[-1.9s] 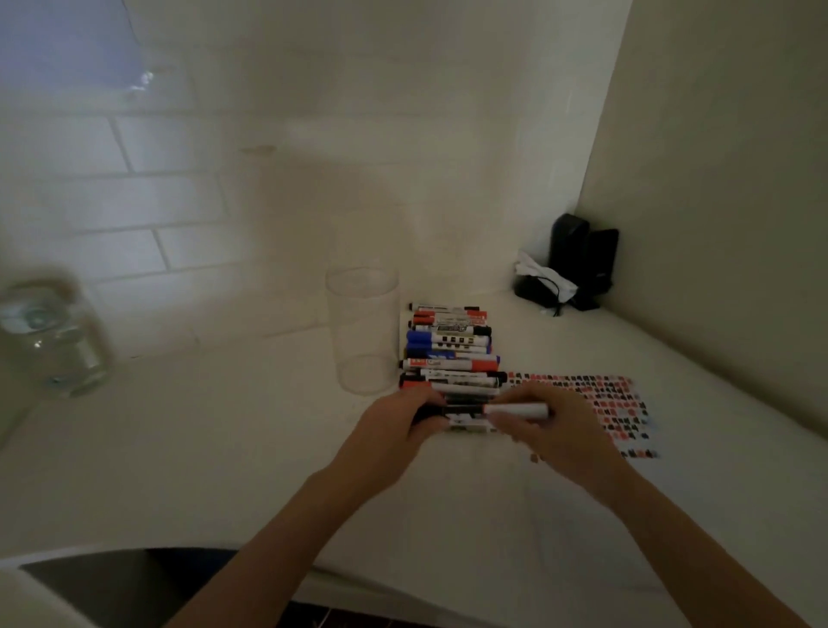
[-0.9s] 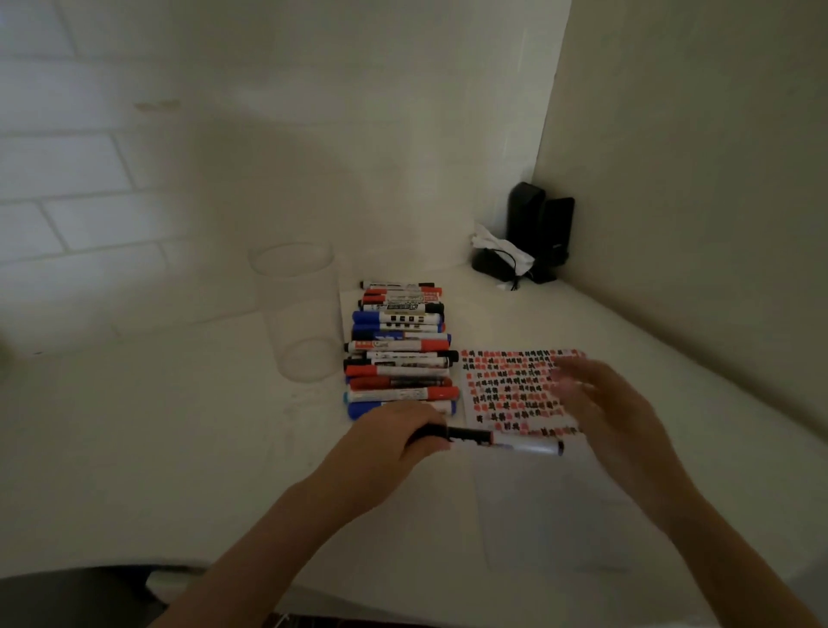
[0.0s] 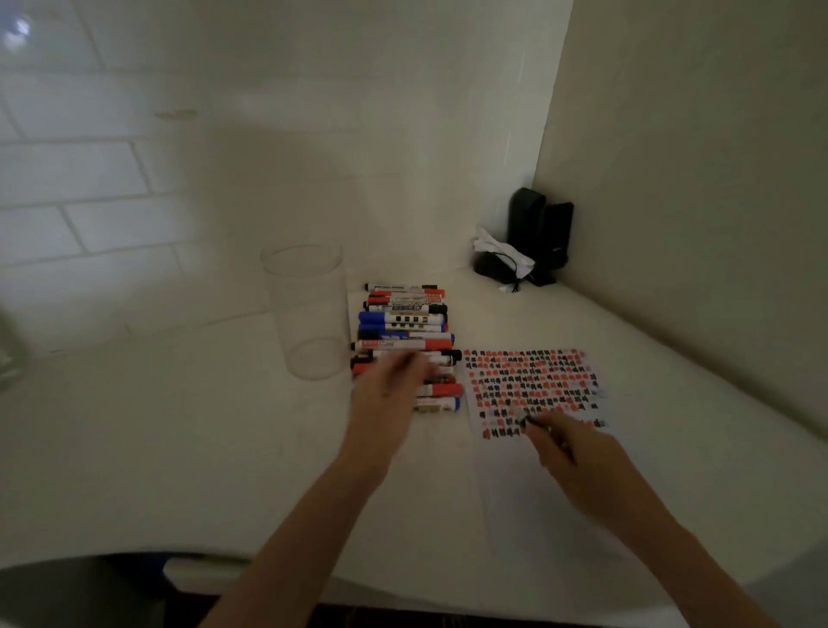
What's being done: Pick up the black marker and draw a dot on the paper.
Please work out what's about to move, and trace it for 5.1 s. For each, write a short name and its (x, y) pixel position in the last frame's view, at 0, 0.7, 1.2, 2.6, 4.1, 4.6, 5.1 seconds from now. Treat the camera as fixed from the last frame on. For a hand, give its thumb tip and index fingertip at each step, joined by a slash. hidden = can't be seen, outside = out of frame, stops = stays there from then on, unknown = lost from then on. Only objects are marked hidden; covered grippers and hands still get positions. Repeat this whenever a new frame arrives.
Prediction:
black marker: (551, 433) (565, 392) (549, 408) (543, 412) (554, 409) (516, 417) (480, 420)
left hand: (416, 355)/(428, 358) (469, 444)/(474, 432) (471, 451)/(477, 435) (477, 452)/(478, 443) (446, 441)/(443, 413) (441, 444)/(438, 418) (420, 424)/(431, 427)
right hand: (528, 428)/(517, 422) (526, 390)/(513, 409) (497, 423)/(505, 430) (496, 432)/(517, 452) (514, 407)/(503, 421) (474, 420)/(467, 426) (453, 420)/(448, 420)

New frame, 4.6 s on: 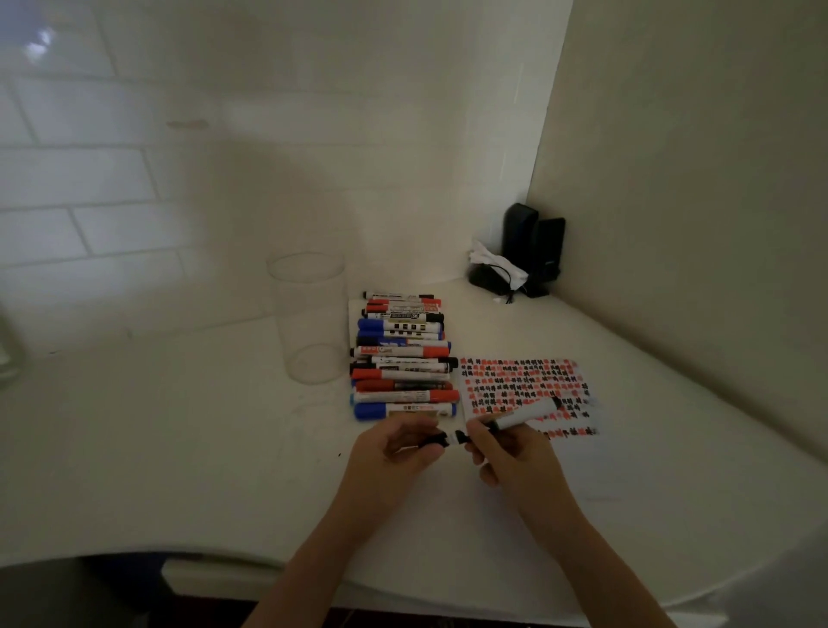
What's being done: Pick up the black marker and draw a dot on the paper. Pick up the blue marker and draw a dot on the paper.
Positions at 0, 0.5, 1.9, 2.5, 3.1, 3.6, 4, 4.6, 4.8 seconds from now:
black marker: (512, 420) (479, 423) (514, 365) stops
blue marker: (405, 410) (405, 410) (410, 409) (464, 416) (482, 430) (577, 413) (545, 413) (531, 415) (531, 415)
left hand: (438, 446)/(436, 422) (419, 426)/(429, 430) (386, 427)/(387, 403) (443, 424)/(447, 402) (471, 444)/(480, 426) (475, 474)/(472, 430) (485, 473)/(472, 436) stops
right hand: (472, 423)/(464, 429) (451, 423)/(446, 423) (513, 365)/(517, 351) (473, 414)/(461, 434) (473, 417)/(468, 453) (537, 417)/(536, 415) (503, 416)/(507, 436) (494, 427)/(500, 434) (496, 426)/(504, 434)

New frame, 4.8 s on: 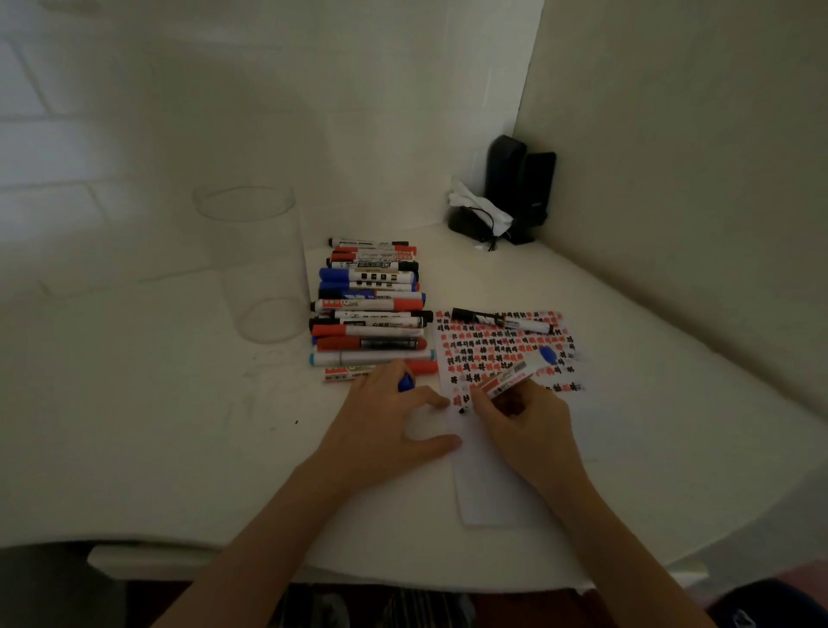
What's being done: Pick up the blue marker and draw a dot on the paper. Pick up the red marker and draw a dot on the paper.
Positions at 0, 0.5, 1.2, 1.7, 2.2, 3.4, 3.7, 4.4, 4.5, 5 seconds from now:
blue marker: (512, 373) (513, 375) (529, 367) (507, 368) (471, 372) (473, 354) (506, 327) stops
red marker with white barrel: (379, 370) (379, 370) (379, 370) (379, 370) (379, 370) (379, 370) (385, 370) (490, 351) (493, 357) (474, 380)
left hand: (458, 441)/(446, 396) (459, 439)/(447, 396) (407, 390)/(411, 338) (402, 395)/(413, 371) (402, 396)/(403, 370) (365, 377)/(364, 353) (355, 379)/(353, 363) (424, 392)/(418, 370) (410, 386)/(409, 359) (441, 392)/(451, 400)
right hand: (474, 386)/(483, 395) (473, 387)/(478, 394) (489, 373)/(491, 373) (470, 361)/(456, 376) (441, 367)/(439, 383) (483, 360)/(474, 344) (517, 325)/(510, 318) (464, 359)/(463, 362) (471, 357)/(466, 362) (447, 375)/(437, 405)

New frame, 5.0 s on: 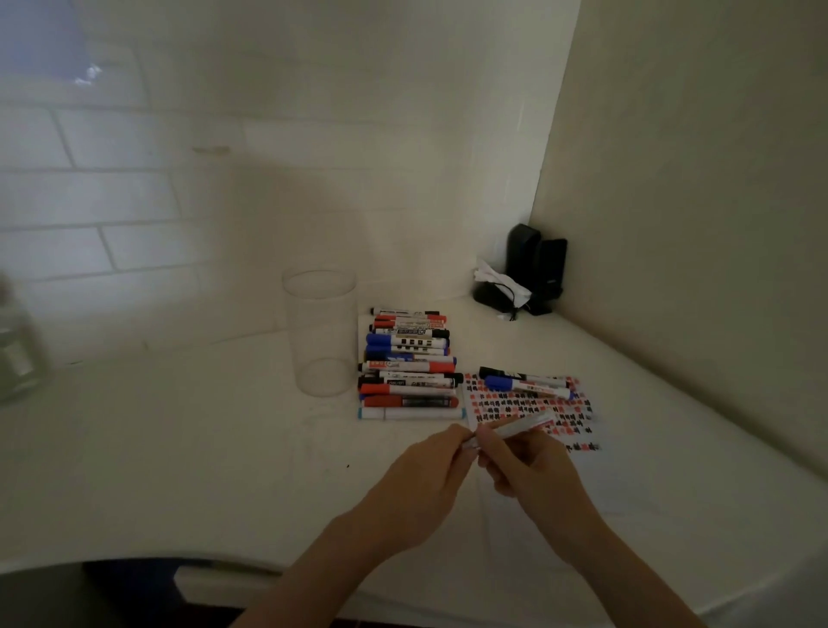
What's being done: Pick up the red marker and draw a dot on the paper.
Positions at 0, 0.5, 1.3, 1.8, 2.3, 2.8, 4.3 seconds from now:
red marker with white barrel: (502, 431) (503, 435) (545, 434) (537, 438) (539, 439) (539, 441) (490, 422)
left hand: (475, 440)/(483, 449) (486, 448)/(491, 453) (487, 480)/(475, 437) (485, 480)/(473, 437) (484, 478)/(474, 436) (484, 478)/(474, 436) (430, 442)/(436, 426)
right hand: (480, 426)/(472, 451) (486, 431)/(477, 451) (510, 431)/(516, 441) (501, 440)/(506, 449) (505, 439)/(515, 446) (506, 438)/(512, 445) (462, 415)/(461, 433)

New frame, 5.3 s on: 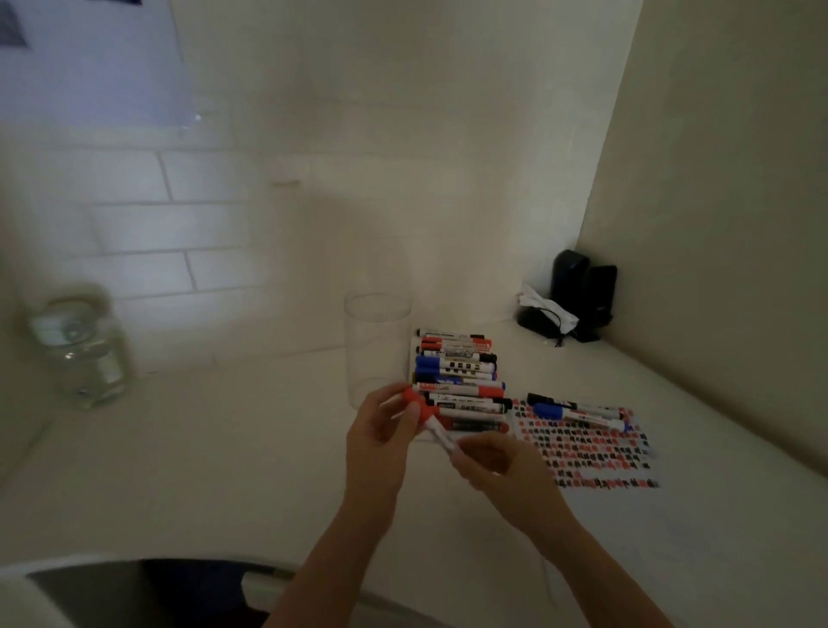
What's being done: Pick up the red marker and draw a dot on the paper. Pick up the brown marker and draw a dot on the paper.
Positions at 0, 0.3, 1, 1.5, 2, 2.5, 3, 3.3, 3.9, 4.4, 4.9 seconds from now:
red marker with white barrel: (437, 429) (380, 373) stops
brown marker with dark barrel: (466, 423) (466, 423) (466, 423) (462, 423) (490, 413) (628, 450) (615, 472) (599, 471) (601, 473) (600, 474) (606, 470)
left hand: (414, 409)/(411, 387) (366, 343)/(351, 321) (382, 290)/(381, 280) (434, 434)/(439, 407) (478, 424)/(477, 415) (518, 478)/(511, 457) (517, 474)/(524, 470) (517, 479)/(524, 471) (515, 481)/(524, 473) (513, 478)/(524, 473) (513, 472)/(531, 458)
right hand: (453, 454)/(453, 445) (416, 418)/(420, 411) (471, 430)/(465, 414) (481, 448)/(484, 424) (507, 412)/(503, 423) (611, 438)/(598, 450) (580, 464)/(587, 472) (563, 473)/(577, 486) (564, 473)/(577, 486) (561, 473)/(575, 484) (569, 470)/(580, 481)

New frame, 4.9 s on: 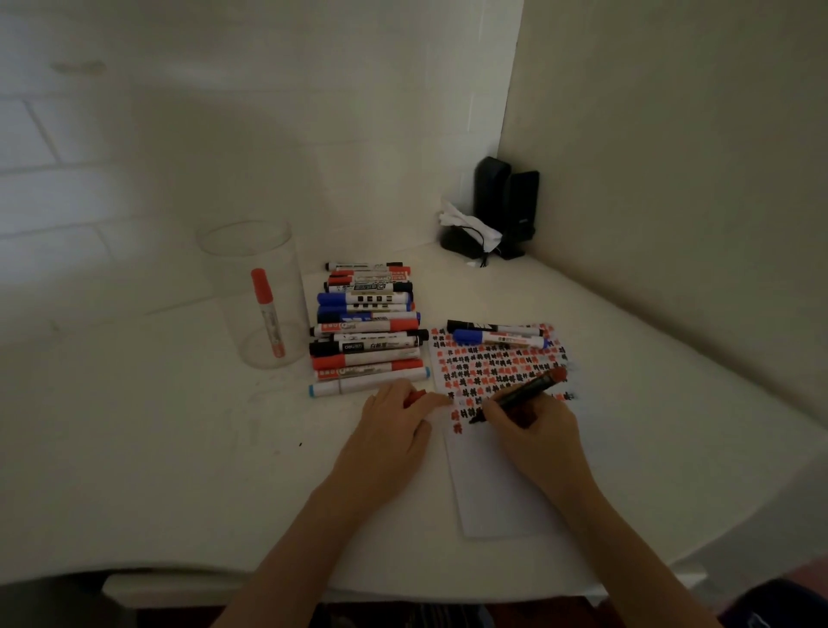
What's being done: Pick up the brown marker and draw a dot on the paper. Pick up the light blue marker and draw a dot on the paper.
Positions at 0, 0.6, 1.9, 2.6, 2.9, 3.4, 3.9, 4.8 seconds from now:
brown marker with dark barrel: (520, 395) (503, 376) (427, 379) (502, 347) stops
light blue marker: (369, 381) (369, 381) (369, 381) (375, 379) (377, 383) (465, 382) (534, 374) (525, 389)
red marker with white barrel: (369, 369) (369, 369) (369, 369) (369, 369) (369, 369) (369, 369) (370, 410) (370, 381)
left hand: (427, 409)/(447, 391) (417, 402)/(422, 382) (405, 395)/(407, 373) (345, 409)/(343, 381) (357, 390)/(354, 373) (431, 399)/(437, 381) (438, 431)/(425, 389) (458, 448)/(444, 400)
right hand: (485, 399)/(495, 409) (485, 361)/(473, 374) (452, 359)/(445, 374) (514, 346)/(515, 331) (464, 364)/(462, 371) (439, 374)/(433, 405) (511, 365)/(489, 379) (483, 397)/(493, 417)

